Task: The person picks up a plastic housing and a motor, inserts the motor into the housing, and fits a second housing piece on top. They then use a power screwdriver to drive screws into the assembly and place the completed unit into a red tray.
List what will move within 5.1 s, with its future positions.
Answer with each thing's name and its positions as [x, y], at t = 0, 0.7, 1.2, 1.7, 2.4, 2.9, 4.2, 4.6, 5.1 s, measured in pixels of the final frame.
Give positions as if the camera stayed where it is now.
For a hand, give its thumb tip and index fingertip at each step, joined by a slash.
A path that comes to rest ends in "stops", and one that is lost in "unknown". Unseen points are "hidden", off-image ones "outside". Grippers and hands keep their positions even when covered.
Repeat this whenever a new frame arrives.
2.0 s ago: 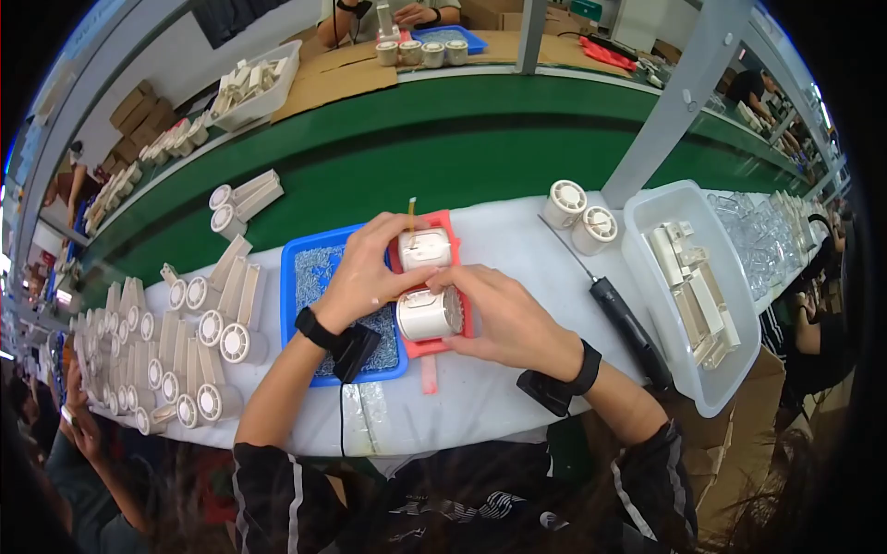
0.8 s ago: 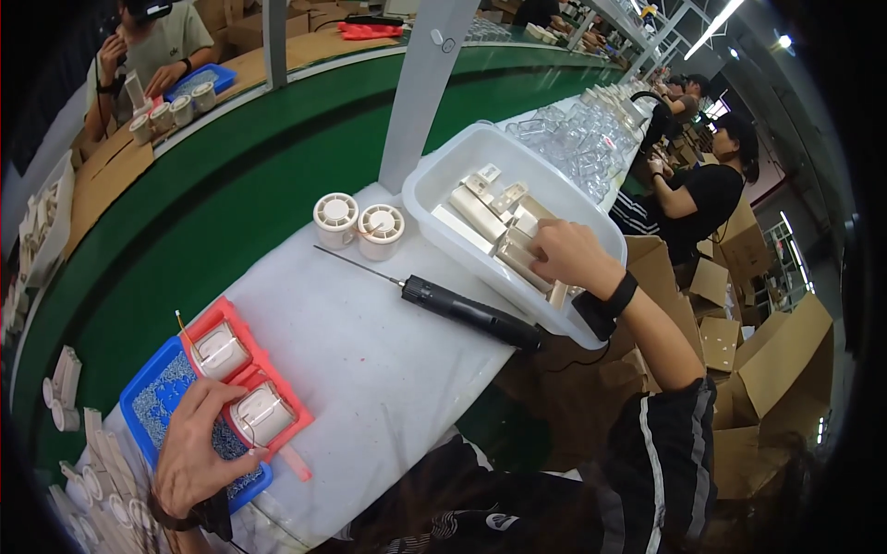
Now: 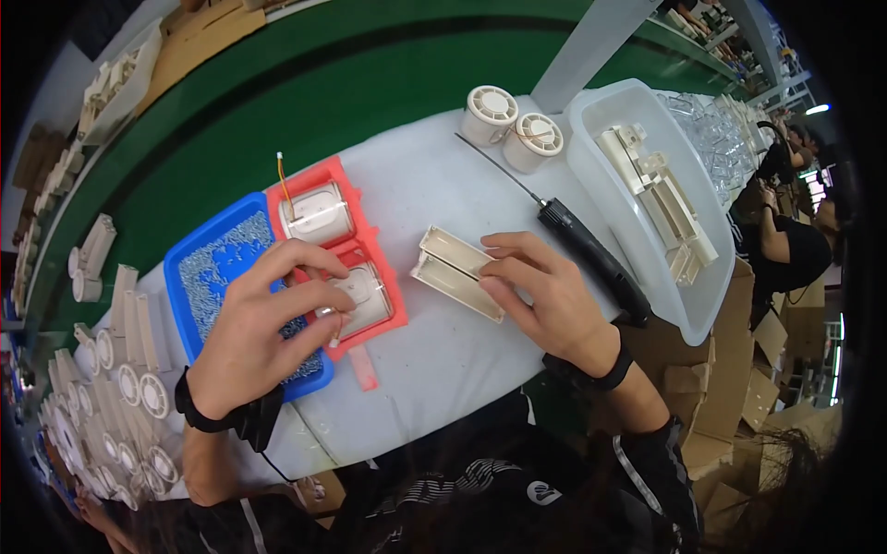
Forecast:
beige plastic handle housing: [456, 287] [478, 266] [502, 243] [365, 311] [409, 300] [387, 300] [342, 296] [369, 298] [367, 308]
beige plastic handle housing: [462, 255] [462, 307] stops
left hand: [328, 328]/[347, 302] [340, 325]/[367, 304] [355, 312]/[367, 296] [360, 305]/[370, 287] [368, 300]/[374, 287] [369, 304]/[370, 290] [372, 344]/[359, 282] [363, 336]/[362, 276] [359, 337]/[356, 287]
right hand: [491, 292]/[489, 273] [494, 284]/[478, 251] [500, 289]/[477, 175] [386, 331]/[369, 210] [398, 331]/[498, 167] [396, 300]/[420, 232] [406, 300]/[321, 263] [414, 302]/[354, 282] [411, 298]/[351, 309]

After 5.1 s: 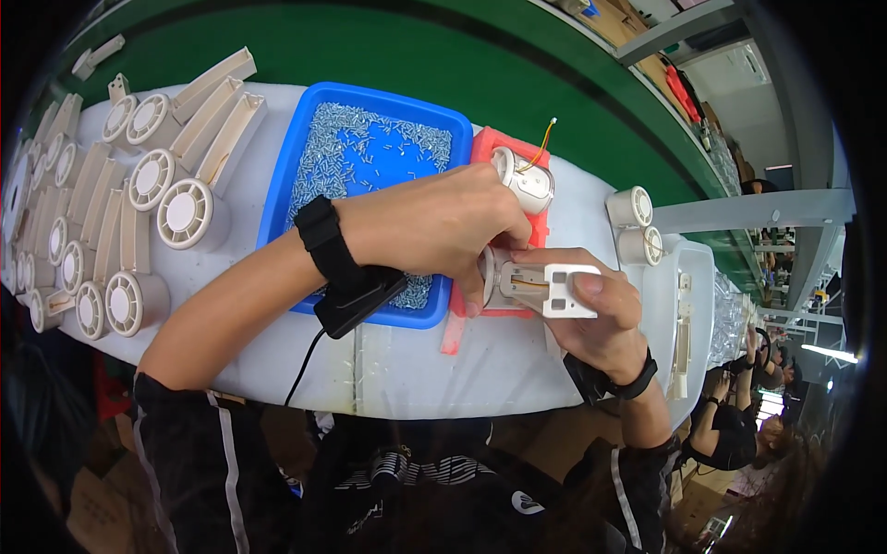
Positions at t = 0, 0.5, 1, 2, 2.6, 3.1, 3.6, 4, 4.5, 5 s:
white cylindrical fan motor head: [496, 280] [499, 282] [509, 260] stops
white cylindrical fan motor head: [523, 181] [523, 181] [523, 181] [523, 181] [500, 180] [511, 187] [513, 189] [516, 184] [499, 184] [499, 184]
beige plastic handle housing: [547, 287] [563, 283] [579, 291] stops
beige plastic handle housing: [560, 327] [560, 327] [530, 327] [635, 151] [567, 165] [567, 170] [565, 172] [581, 173] stops
black power screwdriver: hidden hidden [638, 348] [638, 348] [638, 348] [638, 348] [638, 348] [638, 348] [638, 348] [644, 372]
left hand: [472, 300]/[504, 258] [476, 303]/[522, 254] [470, 290]/[530, 239] [524, 175]/[526, 171] [501, 221]/[461, 192] [511, 224]/[474, 195] [513, 220]/[482, 195] [495, 224]/[483, 183] [406, 247]/[408, 227] [419, 218]/[430, 210]
right hand: [536, 296]/[537, 279] [540, 341]/[604, 271] [517, 353]/[545, 297] [629, 173]/[685, 133] [533, 206]/[587, 146] [539, 208]/[582, 143] [534, 213]/[579, 158] [534, 217]/[622, 151] [608, 406]/[598, 399] [627, 446]/[638, 437]

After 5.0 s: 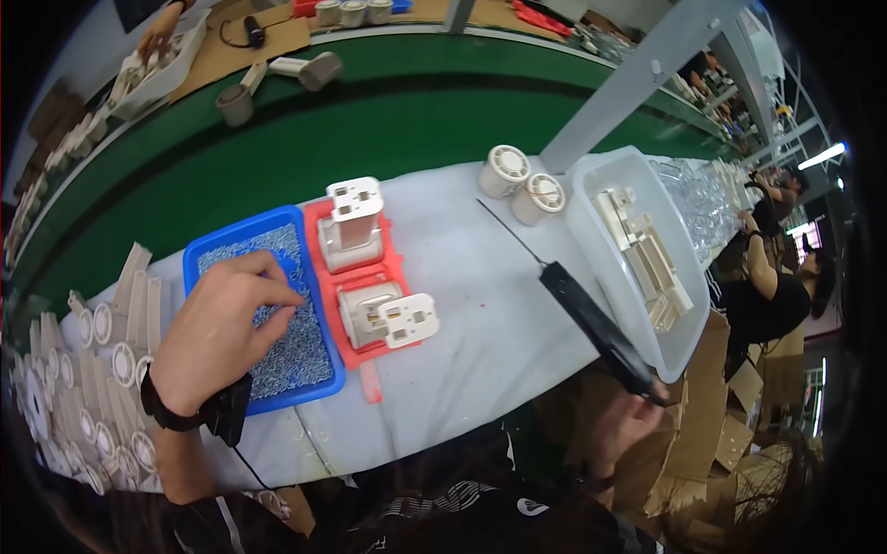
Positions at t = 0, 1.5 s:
beige plastic handle housing: [398, 319] [431, 327]
black power screwdriver: [596, 327] [648, 325]
left hand: [286, 315]/[290, 305] [383, 339]/[384, 329]

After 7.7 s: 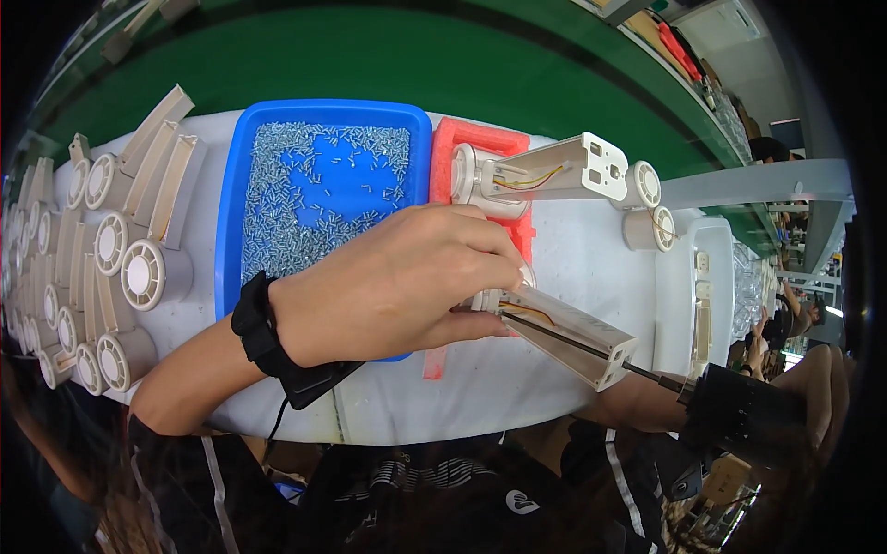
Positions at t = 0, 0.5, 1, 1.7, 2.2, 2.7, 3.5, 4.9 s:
white cylindrical fan motor head: [482, 181] [482, 181] [482, 181] [480, 190] [492, 195] stops
beige plastic handle housing: [568, 334] [565, 334] [570, 336] [565, 313] stops
beige plastic handle housing: [559, 170] [559, 170] [559, 170] [560, 202] [575, 236] stops
black power screwdriver: hidden hidden [790, 444] [788, 365] [733, 351] [733, 350] [731, 336] [739, 341]
left hand: [496, 331]/[511, 293] [480, 333]/[514, 291] [480, 323]/[514, 281] [478, 217]/[501, 171] [484, 232]/[517, 188] [486, 231]/[509, 191] [487, 231]/[509, 189] [478, 229]/[513, 184]

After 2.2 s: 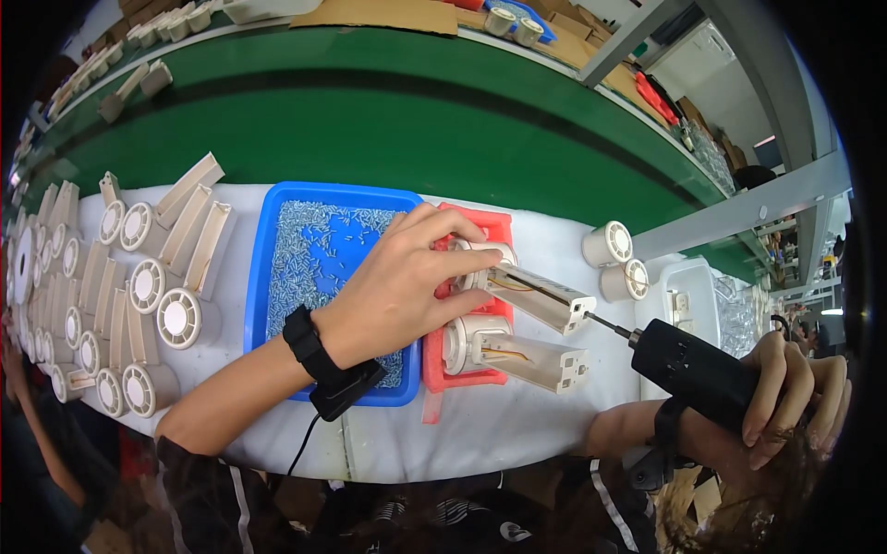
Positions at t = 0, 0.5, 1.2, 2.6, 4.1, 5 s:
white cylindrical fan motor head: [468, 345] [468, 345] [468, 345] [468, 345] [468, 345] [456, 392]
white cylindrical fan motor head: [478, 266] [479, 267] [477, 267] [474, 266] [478, 271] [521, 339]
beige plastic handle housing: [534, 360] [534, 360] [534, 360] [534, 360] [534, 360] [511, 385]
beige plastic handle housing: [542, 296] [542, 296] [539, 294] [536, 292] [527, 283] [486, 297]
black power screwdriver: [700, 374] [700, 374] [697, 362] [702, 364] [697, 387] [645, 443]
left hand: [471, 297]/[497, 259] [473, 296]/[491, 262] [474, 296]/[491, 260] [467, 295]/[494, 256] [466, 288]/[485, 254] [508, 414]/[551, 358]
right hand: [795, 460]/[803, 431] [796, 462]/[808, 429] [797, 460]/[815, 418] [804, 448]/[816, 417] [786, 491]/[808, 452] [675, 467]/[675, 432]

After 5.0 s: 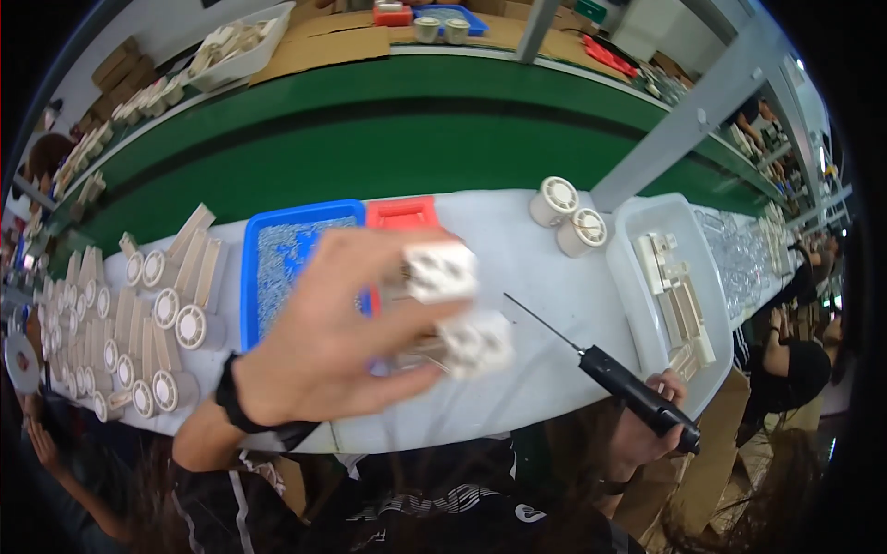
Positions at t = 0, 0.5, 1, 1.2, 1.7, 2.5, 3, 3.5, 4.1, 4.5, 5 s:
white cylindrical fan motor head: [402, 353] [256, 224] [212, 179] stops
white cylindrical fan motor head: [398, 281] [271, 194] [214, 154] stops
beige plastic handle housing: [460, 345] [245, 208] [195, 173] stops
beige plastic handle housing: [432, 273] [287, 140] [237, 145] stops
black power screwdriver: [636, 397] [598, 352] [604, 346] stops
white cylindrical fan motor head: [553, 201] [553, 201] [553, 201] [551, 200] [412, 215] [410, 235] [401, 231] [410, 232] stops
white cylindrical fan motor head: [582, 233] [582, 233] [582, 233] [582, 233] [583, 233] [406, 301] [420, 297] [420, 297] [420, 297] [420, 297] [408, 297]
beige plastic handle housing: hidden hidden hidden hidden hidden hidden [709, 310] [683, 304] [633, 304] [488, 307] [444, 284]
left hand: [429, 359]/[447, 300] [288, 151]/[291, 131] [486, 180]/[521, 143] [529, 215]/[561, 182] [402, 242]/[388, 194] [396, 252]/[393, 215] [370, 246]/[367, 207] [377, 252]/[369, 211] [379, 303]/[377, 249] [421, 316]/[435, 300] [419, 312]/[424, 260]
right hand: [685, 422]/[680, 384] [653, 403]/[621, 365] [637, 398]/[593, 402] [626, 398]/[582, 409] [571, 280]/[593, 227] [421, 331]/[394, 270] [541, 306]/[540, 255] [679, 318]/[687, 299] [640, 305]/[613, 267] [487, 330]/[566, 282] [469, 300]/[496, 270]

